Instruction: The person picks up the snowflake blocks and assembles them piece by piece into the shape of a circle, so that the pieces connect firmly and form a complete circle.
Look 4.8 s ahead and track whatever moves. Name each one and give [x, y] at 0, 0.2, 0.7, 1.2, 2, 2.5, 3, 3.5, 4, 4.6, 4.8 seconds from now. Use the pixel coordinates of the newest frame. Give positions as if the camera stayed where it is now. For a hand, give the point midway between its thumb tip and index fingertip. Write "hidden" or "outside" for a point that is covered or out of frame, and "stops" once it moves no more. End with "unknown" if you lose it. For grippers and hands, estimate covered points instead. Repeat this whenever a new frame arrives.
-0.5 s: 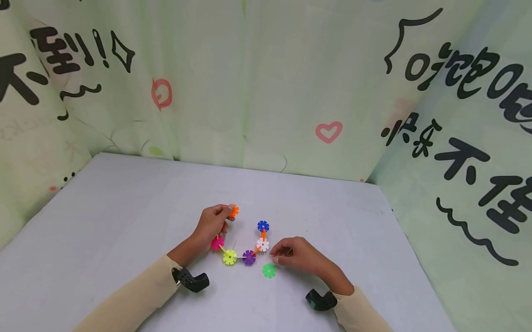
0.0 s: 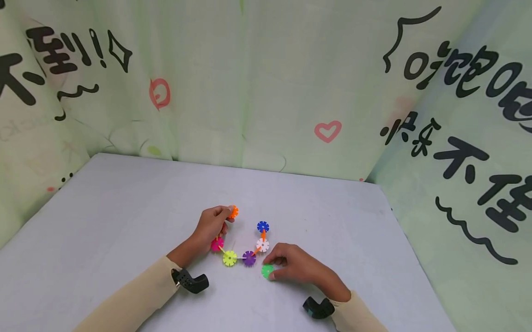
multicolored snowflake block chain: [240, 244] [240, 244] [241, 245] [242, 246] [244, 251] [248, 257] [251, 260] [252, 261] [253, 259] [249, 237] [250, 239]
green snowflake block: [269, 271] [269, 272] [269, 267] [269, 266] [265, 244] [263, 233] [260, 228] [257, 230] [257, 227] [247, 209] [249, 211]
left hand: [241, 210] [242, 211] [243, 209] [245, 214] [248, 216] [254, 220] [257, 221] [259, 223] [258, 219] [246, 204] [249, 206]
right hand: [274, 268] [274, 270] [273, 265] [274, 262] [274, 241] [270, 230] [270, 225] [268, 229] [266, 227] [278, 216] [275, 219]

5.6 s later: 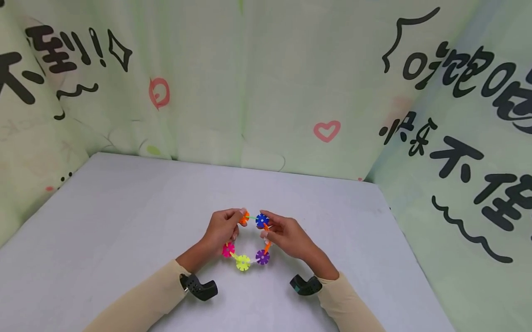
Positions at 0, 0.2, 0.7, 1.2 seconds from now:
multicolored snowflake block chain: [248, 243] [247, 244] [253, 238] [255, 232]

